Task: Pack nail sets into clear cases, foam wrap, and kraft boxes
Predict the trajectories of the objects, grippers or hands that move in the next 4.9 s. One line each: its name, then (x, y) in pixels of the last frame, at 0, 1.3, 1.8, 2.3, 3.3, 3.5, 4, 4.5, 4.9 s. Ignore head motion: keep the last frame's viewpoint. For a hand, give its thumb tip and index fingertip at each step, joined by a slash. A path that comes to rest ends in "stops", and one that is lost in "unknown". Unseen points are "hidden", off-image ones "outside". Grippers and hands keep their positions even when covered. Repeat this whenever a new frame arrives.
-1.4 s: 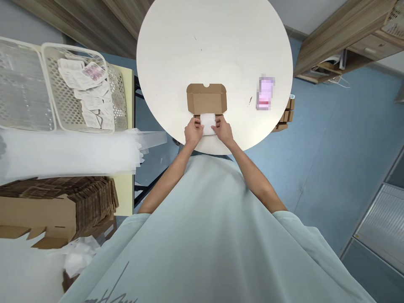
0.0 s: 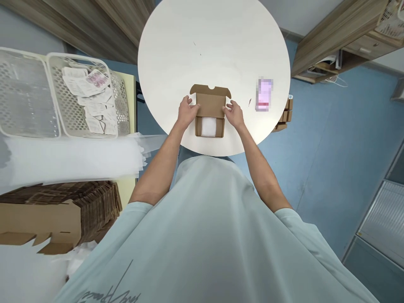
small kraft mailer box: (210, 114) (211, 129) (210, 133) (210, 131) (212, 131) (212, 128) (211, 126) stops
left hand: (202, 103)/(191, 92) (198, 141)/(199, 130) unknown
right hand: (219, 102)/(226, 98) (226, 140)/(224, 135) (223, 140)/(222, 141) (222, 140)/(223, 137) (223, 140)/(221, 140) (224, 138)/(223, 136) (225, 136)/(226, 129) stops

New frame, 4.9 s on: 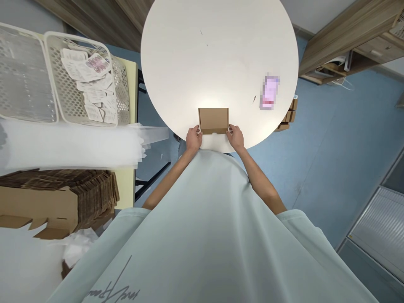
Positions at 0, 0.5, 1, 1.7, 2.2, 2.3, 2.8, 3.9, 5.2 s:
small kraft mailer box: (213, 120) (215, 127) (214, 126) (214, 126) (218, 133) (218, 133) (223, 142) (288, 165) (305, 122)
left hand: (200, 133)/(201, 127) (201, 128)/(202, 130) (202, 125)/(201, 121) (201, 127)/(200, 123) (207, 139)/(207, 138) (207, 140)/(207, 139) (212, 146)/(207, 145) (279, 171)/(269, 165) (295, 128)/(291, 123)
right hand: (227, 131)/(227, 125) (230, 125)/(227, 126) (228, 123)/(227, 118) (227, 124)/(227, 121) (230, 136)/(230, 136) (230, 137)/(229, 138) (235, 152)/(237, 148) (302, 177)/(296, 173) (312, 129)/(307, 128)

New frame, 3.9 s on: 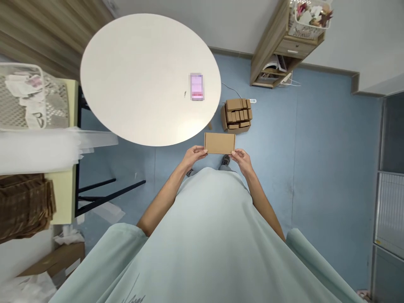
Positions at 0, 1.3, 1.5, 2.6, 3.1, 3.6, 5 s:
small kraft mailer box: (220, 143) (245, 109) (242, 109) (232, 115) (235, 109) (235, 109) hidden
left hand: (210, 150)/(205, 149) (236, 116)/(234, 113) (235, 115)/(233, 112) unknown
right hand: (233, 151)/(236, 152) (253, 113)/(251, 115) (250, 113)/(249, 115) (237, 120)/(238, 121) (248, 109)/(248, 112) (261, 99)/(261, 103) (118, 108)/(131, 114)

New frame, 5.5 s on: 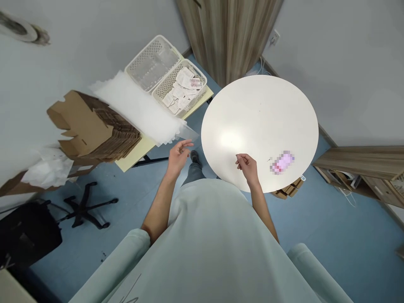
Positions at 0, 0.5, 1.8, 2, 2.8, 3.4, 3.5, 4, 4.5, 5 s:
card of press-on nails: hidden (172, 101) (187, 117) (195, 122) (199, 133) (196, 127) (197, 128) (190, 130) (192, 124) (195, 128)
left hand: (189, 151)/(191, 141) (173, 106)/(176, 99) (180, 113)/(181, 116) (185, 115)/(189, 115) (188, 131)/(207, 134) (197, 139)/(200, 126) (195, 138)/(199, 126) (179, 128)/(191, 131) (183, 129)/(196, 128) (188, 132)/(193, 122)
right hand: (237, 155)/(235, 158) (215, 149)/(216, 152) (190, 111)/(195, 126) (198, 118)/(203, 130) (204, 132)/(202, 137) (196, 127)/(200, 134) (199, 127)/(203, 135) (196, 125)/(201, 135) (195, 123)/(200, 131) (194, 125)/(200, 136)

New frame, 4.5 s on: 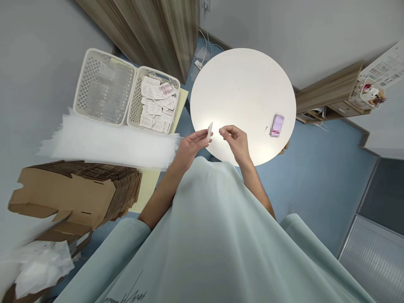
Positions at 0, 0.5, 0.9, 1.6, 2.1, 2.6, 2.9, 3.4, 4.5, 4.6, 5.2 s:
card of press-on nails: (210, 130) (212, 132) (213, 136) (209, 129) (212, 135) (209, 137) (212, 135) (212, 131) (222, 140) (221, 140) (211, 137)
left hand: (210, 139)/(211, 132) (210, 139)/(203, 128) (204, 138)/(205, 133) (211, 140)/(205, 129) (206, 136)/(203, 132) (202, 126)/(201, 128) (206, 133)/(203, 126) (210, 139)/(204, 121) (226, 139)/(219, 129) (224, 135)/(217, 127) (208, 136)/(205, 132)
right hand: (218, 127)/(218, 133) (214, 129)/(218, 137) (219, 131)/(221, 138) (216, 132)/(216, 136) (220, 130)/(221, 137) (217, 138)/(218, 142) (218, 141)/(218, 141) (219, 137)/(220, 134) (223, 133)/(224, 129) (224, 133)/(224, 128) (215, 138)/(218, 136)

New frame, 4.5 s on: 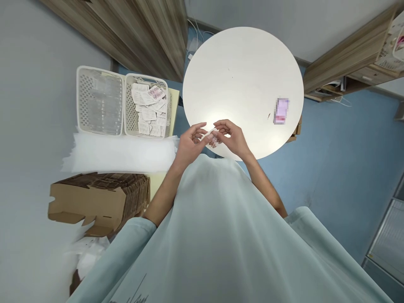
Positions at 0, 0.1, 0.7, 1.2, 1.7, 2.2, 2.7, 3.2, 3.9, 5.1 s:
card of press-on nails: (213, 138) (213, 138) (206, 134) (206, 132) (206, 132) (206, 132) (206, 132) (206, 132) hidden hidden
clear plastic case: hidden hidden hidden hidden hidden hidden hidden (97, 82) (95, 89) (154, 116)
left hand: (215, 137)/(209, 126) (212, 134)/(206, 125) (202, 134)/(200, 130) (192, 138)/(191, 132) (154, 143)/(153, 138) (112, 118)/(100, 112) (109, 91)/(92, 81) (110, 92)/(103, 77) (109, 96)/(103, 91) (144, 111)/(149, 110)
right hand: (211, 132)/(213, 125) (212, 131)/(213, 124) (210, 136)/(213, 133) (213, 136)/(215, 134) (185, 137)/(188, 134) (146, 137)/(154, 133) (148, 138)/(158, 135) (159, 137)/(168, 136) (158, 136)/(167, 135) (169, 129)/(177, 123)

